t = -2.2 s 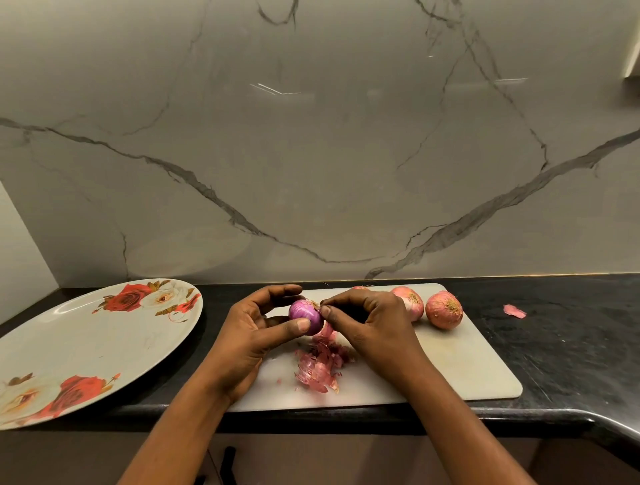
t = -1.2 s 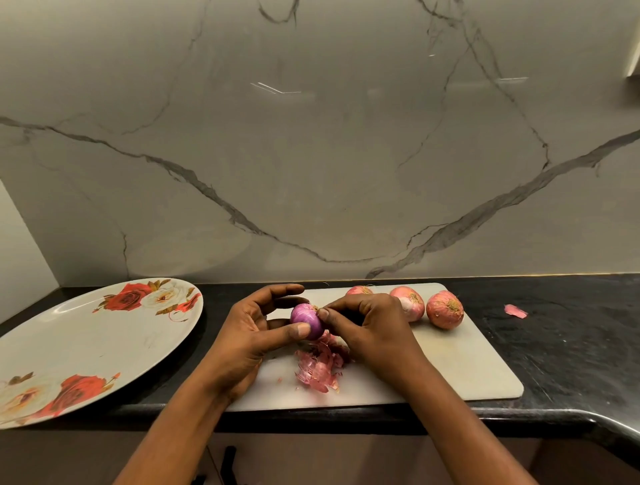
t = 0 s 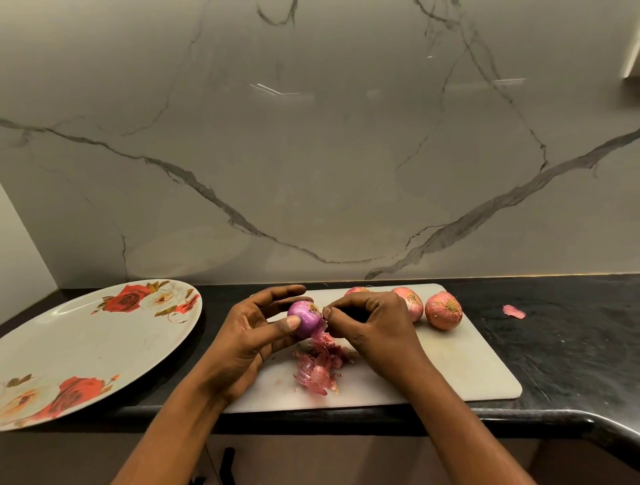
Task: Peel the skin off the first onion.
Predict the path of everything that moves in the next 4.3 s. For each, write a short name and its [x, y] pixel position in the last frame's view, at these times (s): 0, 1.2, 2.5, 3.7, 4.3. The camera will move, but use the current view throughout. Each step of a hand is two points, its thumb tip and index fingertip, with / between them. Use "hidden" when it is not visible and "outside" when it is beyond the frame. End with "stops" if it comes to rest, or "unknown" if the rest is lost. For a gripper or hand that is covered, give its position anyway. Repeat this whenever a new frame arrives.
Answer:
left hand: [297, 324]/[302, 291] [289, 306]/[298, 287] [292, 300]/[298, 303] [302, 332]/[302, 293] [301, 335]/[302, 294]
right hand: [330, 312]/[324, 311] [326, 325]/[321, 319] [316, 323]/[318, 301] [337, 316]/[324, 298] [322, 318]/[319, 298]

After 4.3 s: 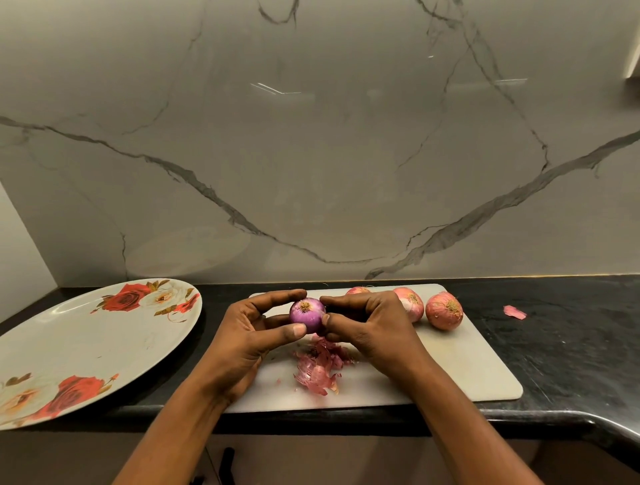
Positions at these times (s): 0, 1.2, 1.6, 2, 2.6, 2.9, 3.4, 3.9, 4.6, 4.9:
left hand: [301, 335]/[303, 294] [293, 306]/[301, 296] [296, 304]/[304, 300] [299, 306]/[309, 305] [294, 290]/[306, 305] [299, 306]/[313, 302] [310, 326]/[305, 303] [313, 328]/[308, 313] [299, 318]/[303, 302] [296, 311]/[304, 303]
right hand: [323, 318]/[320, 298] [325, 313]/[323, 291] [331, 310]/[325, 292] [330, 311]/[324, 299] [314, 327]/[309, 298] [324, 315]/[319, 293] [326, 312]/[323, 298] [325, 313]/[319, 312] [323, 312]/[320, 294] [328, 306]/[321, 296]

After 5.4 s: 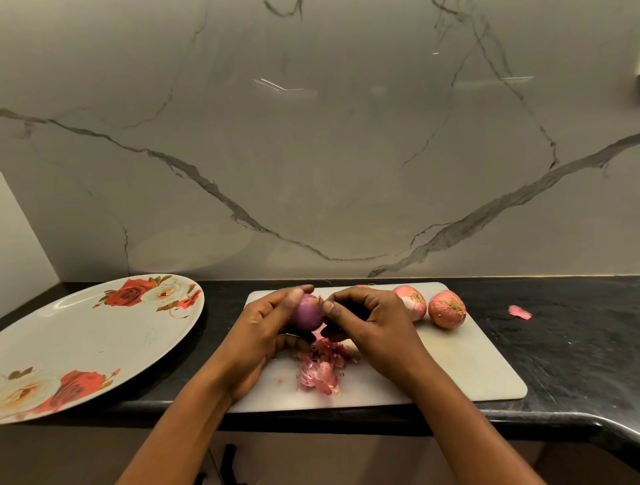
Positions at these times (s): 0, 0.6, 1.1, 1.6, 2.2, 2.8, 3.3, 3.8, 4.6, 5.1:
left hand: [303, 298]/[316, 289] [310, 307]/[323, 295] [300, 303]/[313, 280] [306, 298]/[307, 288] [288, 286]/[318, 300] [284, 287]/[309, 296] [319, 323]/[312, 293] [294, 302]/[308, 290] stops
right hand: [330, 306]/[324, 306] [339, 296]/[335, 310] [328, 305]/[321, 298] [334, 302]/[327, 305] [339, 296]/[334, 303] [316, 320]/[319, 302] [332, 306]/[326, 304] [346, 294]/[342, 290] [322, 309]/[324, 293] [332, 309]/[321, 294]

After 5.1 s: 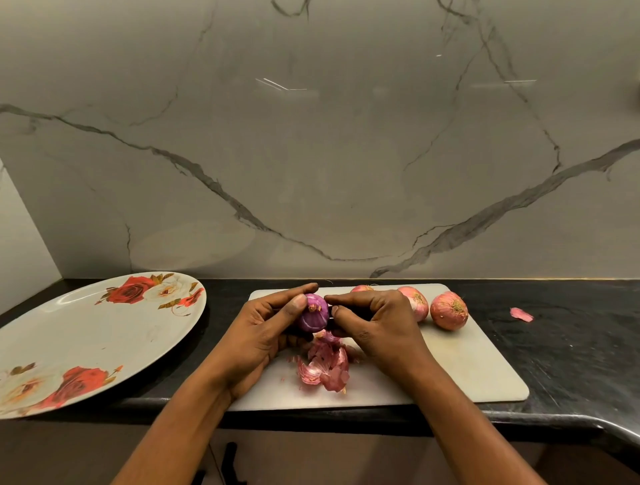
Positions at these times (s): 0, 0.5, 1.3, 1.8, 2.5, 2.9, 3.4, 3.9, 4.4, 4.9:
left hand: [301, 301]/[315, 285] [305, 304]/[314, 287] [286, 297]/[306, 284] [300, 299]/[315, 290] [306, 310]/[321, 297] [294, 299]/[312, 289] [293, 292]/[302, 293] [310, 326]/[309, 288] [313, 335]/[315, 288] [313, 335]/[316, 291]
right hand: [335, 308]/[324, 294] [330, 311]/[325, 296] [350, 297]/[343, 294] [328, 305]/[329, 289] [333, 313]/[324, 299] [349, 305]/[337, 293] [350, 308]/[333, 303] [354, 305]/[332, 318] [349, 309]/[333, 303] [333, 306]/[327, 299]

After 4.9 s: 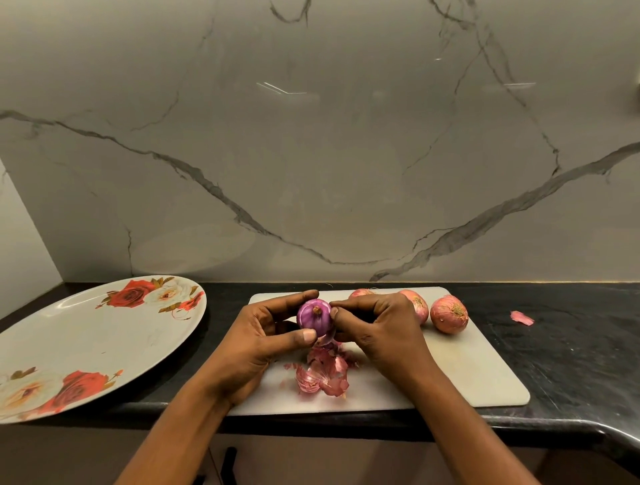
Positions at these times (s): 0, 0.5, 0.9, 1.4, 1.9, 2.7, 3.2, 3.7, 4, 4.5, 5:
small purple onion: [316, 317] [315, 314] [310, 311] [317, 317] [311, 319] [312, 318] [310, 315] [308, 306] [304, 303] [314, 320] [315, 317]
left hand: [313, 339]/[315, 295] [311, 335]/[314, 294] [305, 314]/[314, 296] [311, 319]/[324, 307] [323, 323]/[315, 299] [312, 335]/[314, 296] [312, 334]/[310, 295] [301, 317]/[306, 291] [292, 302]/[301, 289] [314, 339]/[313, 297] [310, 327]/[313, 295]
right hand: [333, 310]/[326, 303] [340, 309]/[331, 301] [328, 314]/[325, 289] [337, 315]/[327, 299] [334, 312]/[329, 301] [329, 304]/[330, 302] [335, 309]/[326, 304] [339, 311]/[335, 299] [334, 318]/[329, 301] [330, 307]/[321, 302] [339, 305]/[330, 302]

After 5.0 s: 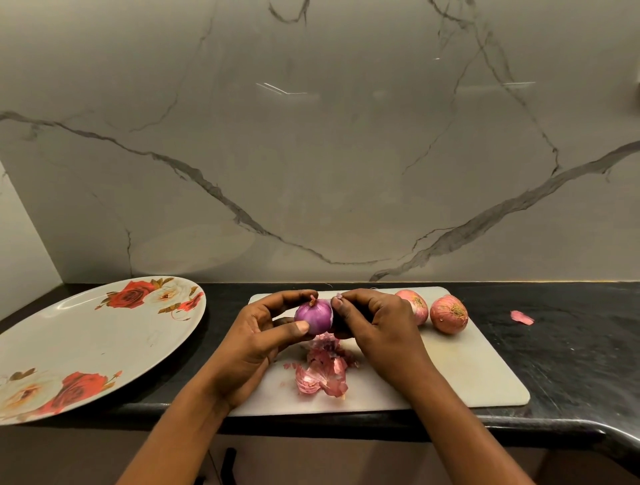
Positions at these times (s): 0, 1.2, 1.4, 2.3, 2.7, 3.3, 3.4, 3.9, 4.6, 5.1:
small purple onion: [314, 317] [314, 324] [315, 324] [317, 316] [302, 303] [311, 315] stops
left hand: [309, 327]/[312, 295] [310, 332]/[310, 296] [311, 337]/[310, 300] [313, 327]/[315, 293] [296, 308]/[299, 289] [313, 329]/[309, 298] [315, 333]/[311, 303] [307, 324]/[306, 297] [306, 325]/[312, 299] [309, 328]/[313, 290]
right hand: [338, 305]/[329, 302] [335, 300]/[331, 298] [324, 311]/[325, 304] [353, 294]/[347, 299] [337, 303]/[331, 306] [328, 313]/[323, 291] [326, 317]/[320, 294] [329, 313]/[322, 293] [341, 312]/[332, 300] [324, 312]/[322, 298]

